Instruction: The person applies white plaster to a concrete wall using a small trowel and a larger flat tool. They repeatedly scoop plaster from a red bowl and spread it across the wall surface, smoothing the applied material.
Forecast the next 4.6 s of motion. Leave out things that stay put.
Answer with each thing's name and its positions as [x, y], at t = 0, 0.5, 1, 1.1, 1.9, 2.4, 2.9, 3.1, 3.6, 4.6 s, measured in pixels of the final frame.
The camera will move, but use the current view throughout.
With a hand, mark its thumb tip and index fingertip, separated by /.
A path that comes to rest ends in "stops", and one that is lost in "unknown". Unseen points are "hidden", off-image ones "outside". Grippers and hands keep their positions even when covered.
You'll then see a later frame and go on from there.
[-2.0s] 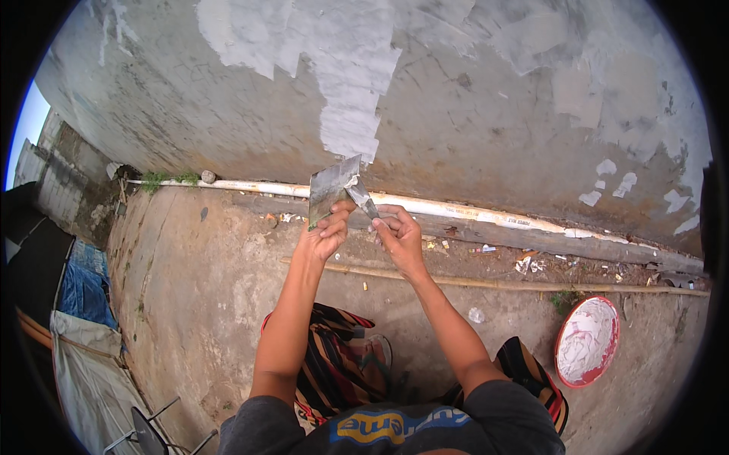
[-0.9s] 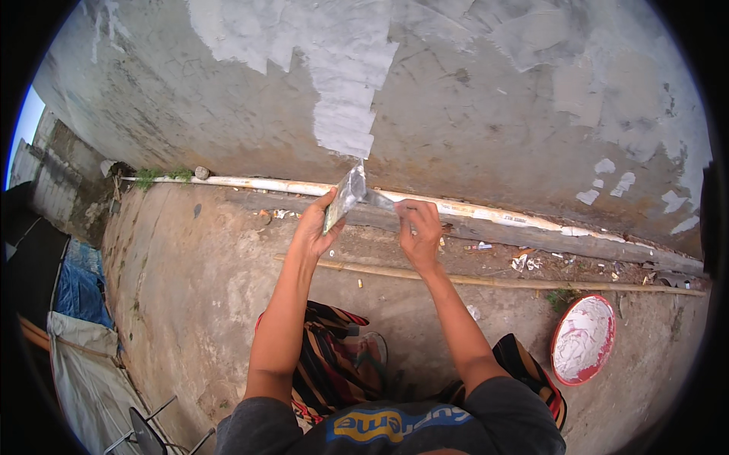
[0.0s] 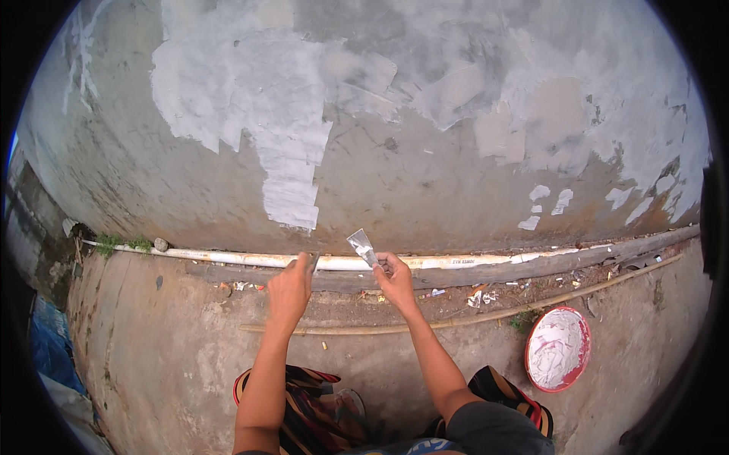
wide flat metal scraper with green edge: [312, 264] [323, 275] [332, 260] [329, 261] [327, 259] [324, 263] [323, 264] [326, 263] [315, 270] [333, 273]
putty knife with wooden handle: [370, 257] [372, 260] [390, 263] [383, 269] [379, 286] [376, 281] [372, 276] [373, 285] [395, 246] [432, 141]
left hand: [310, 270]/[300, 264] [313, 257]/[301, 250] [320, 245]/[312, 241] [317, 248]/[310, 242] [304, 241]/[308, 240] [309, 245]/[306, 244] [313, 248]/[305, 246] [315, 248]/[307, 244] [301, 252]/[295, 254] [316, 256]/[312, 254]
right hand: [373, 263]/[373, 256] [375, 267]/[373, 258] [387, 263]/[386, 251] [383, 268]/[380, 257] [376, 277]/[368, 273] [376, 276]/[368, 271] [375, 278]/[369, 271] [373, 282]/[366, 279] [399, 244]/[392, 229] [446, 166]/[424, 144]

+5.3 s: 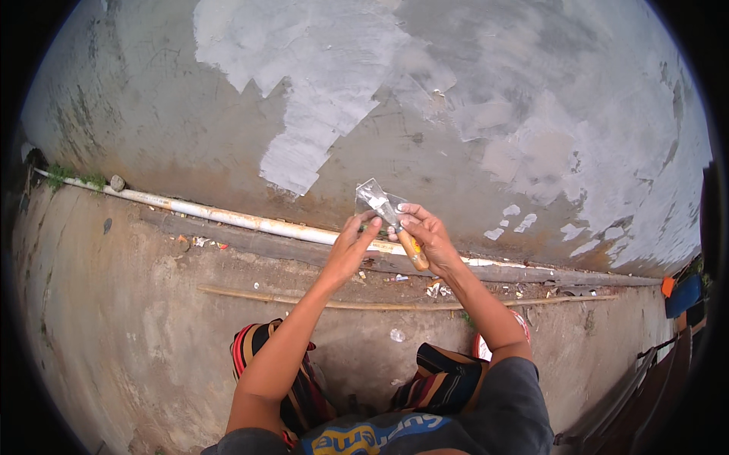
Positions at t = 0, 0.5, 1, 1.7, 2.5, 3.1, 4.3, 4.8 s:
wide flat metal scraper with green edge: [376, 216] [368, 187] [440, 175] [440, 112] [474, 121] [458, 104] [418, 93] [398, 114]
putty knife with wooden handle: [393, 222] [345, 208] [372, 225] [349, 216] [354, 216] [357, 218] [337, 213] [337, 212]
left hand: [373, 218]/[374, 215] [348, 203]/[361, 194] [370, 217]/[386, 218] [347, 207]/[363, 210] [354, 210]/[369, 214] [354, 210]/[370, 216] [338, 206]/[353, 210] [335, 205]/[351, 208]
right hand: [402, 220]/[396, 209] [403, 198]/[411, 183] [433, 182]/[431, 175] [439, 124]/[441, 97] [479, 133]/[453, 122] [453, 129]/[464, 92] [422, 106]/[436, 89] [402, 139]/[399, 112]

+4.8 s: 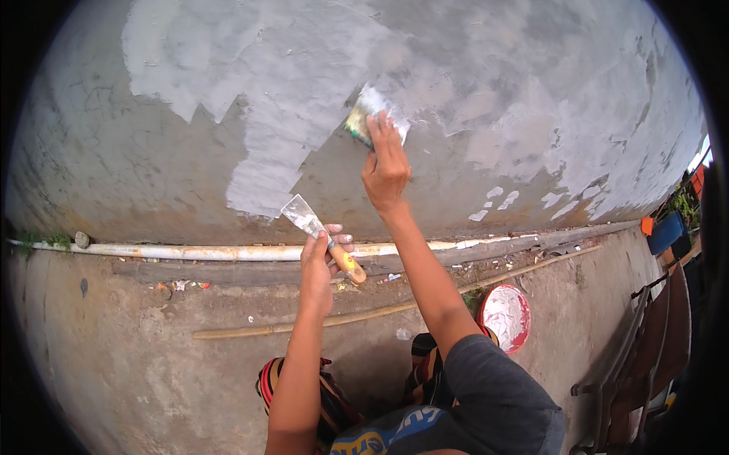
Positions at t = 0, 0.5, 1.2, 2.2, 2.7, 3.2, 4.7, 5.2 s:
wide flat metal scraper with green edge: [375, 118] [367, 125] [365, 182] [454, 143] [401, 77] [360, 208] [389, 217] [408, 202]
putty knife with wooden handle: [325, 238] [323, 236] [330, 239] [303, 244] [298, 240] [311, 227] [355, 223] [348, 230]
left hand: [322, 232]/[338, 229] [318, 229]/[335, 227] [327, 233]/[341, 231] [302, 238]/[306, 234] [302, 237]/[293, 230] [304, 225]/[316, 219] [372, 254]/[363, 233] [364, 255]/[356, 240]
right hand: [382, 145]/[377, 117] [377, 148]/[366, 121] [377, 198]/[372, 171] [428, 164]/[446, 134] [401, 112]/[398, 69] [367, 210]/[365, 196] [401, 218]/[393, 213] [421, 205]/[414, 199]

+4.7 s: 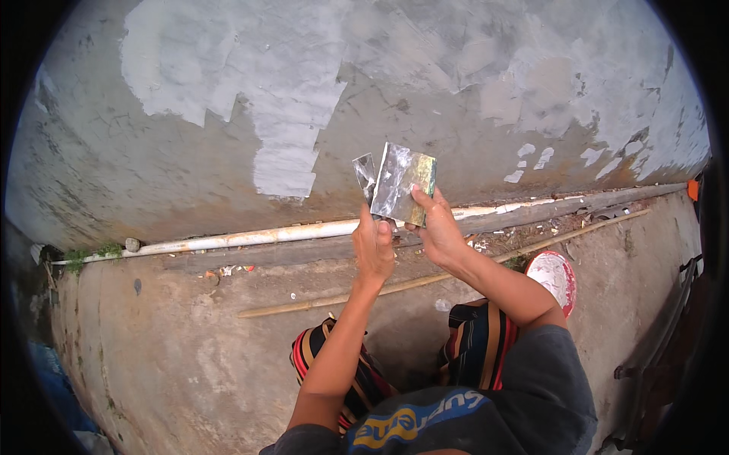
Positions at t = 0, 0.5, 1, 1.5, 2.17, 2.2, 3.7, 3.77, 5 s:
wide flat metal scraper with green edge: [404, 184] [420, 167] [422, 159] [424, 184] [517, 118] [515, 115] [521, 121] [515, 125] [508, 149]
putty knife with wooden handle: [368, 193] [363, 200] [410, 215] [399, 220] [392, 217] [391, 217] [399, 227] stops
left hand: [381, 222]/[382, 202] [375, 224]/[376, 210] [412, 224]/[405, 232] [405, 218]/[401, 214] [408, 230]/[407, 229] [407, 231]/[405, 229] [411, 248]/[406, 241] stops
right hand: [415, 184]/[410, 179] [432, 168]/[428, 163] [437, 164]/[432, 155] [436, 190]/[429, 183] [507, 139]/[524, 116] [505, 137]/[522, 113] [517, 149]/[528, 123] [506, 147]/[515, 121] [504, 155]/[512, 137]

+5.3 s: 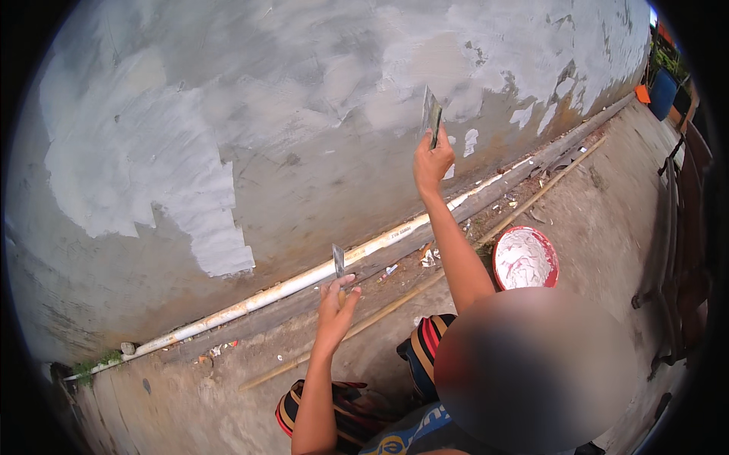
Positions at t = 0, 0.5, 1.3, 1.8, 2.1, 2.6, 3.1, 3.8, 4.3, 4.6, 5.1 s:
wide flat metal scraper with green edge: [432, 118] [354, 165] [424, 135] [336, 138] [398, 143] [431, 39] [412, 57] [397, 180] [425, 241] [418, 260] [406, 268]
putty knife with wooden handle: [341, 272] [343, 273] [338, 276] [339, 275] [339, 274] [343, 274] [338, 276] [346, 264] [433, 278] [424, 286] [454, 260]
left hand: [357, 289]/[351, 279] [361, 291]/[353, 279] [357, 296]/[348, 283] [359, 292]/[349, 279] [360, 292]/[350, 279] [362, 291]/[351, 279] [357, 293]/[347, 282] [360, 274]/[358, 268] [437, 253]/[434, 253] [413, 266]/[420, 262] [408, 276]/[404, 270]
right hand: [427, 131]/[437, 116] [375, 188]/[367, 165] [438, 158]/[431, 136] [356, 160]/[346, 141] [418, 145]/[413, 138] [449, 45]/[448, 36] [429, 49]/[430, 40] [423, 190]/[419, 188] [436, 264]/[439, 256] [459, 276]/[463, 261] [460, 279]/[459, 268]

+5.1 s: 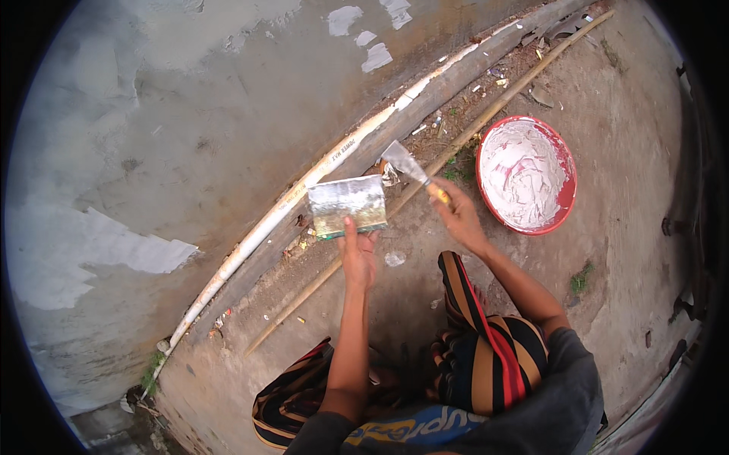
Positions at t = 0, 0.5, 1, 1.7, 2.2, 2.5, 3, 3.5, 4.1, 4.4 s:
wide flat metal scraper with green edge: [347, 206] [345, 210] [360, 213] [384, 224] [386, 214] [362, 211] [380, 217] [374, 216] [335, 217] [333, 219]
putty knife with wooden handle: [419, 176] [422, 200] [415, 199] [395, 201] [421, 205] [422, 204] [424, 195] [414, 193] [407, 208] [403, 216]
left hand: [347, 219]/[350, 206] [353, 222]/[344, 212] [364, 223]/[356, 215] [390, 232]/[384, 227] [390, 225]/[386, 218] [366, 221]/[362, 215] [374, 237]/[376, 202] [385, 232]/[374, 215] [347, 227]/[344, 221] [348, 227]/[346, 224]
right hand: [431, 204]/[430, 186] [435, 211]/[432, 198] [430, 210]/[427, 197] [415, 211]/[412, 195] [425, 214]/[425, 202] [432, 212]/[432, 200] [404, 228]/[417, 233] [399, 224]/[404, 228] [421, 217]/[422, 215] [417, 223]/[419, 223]

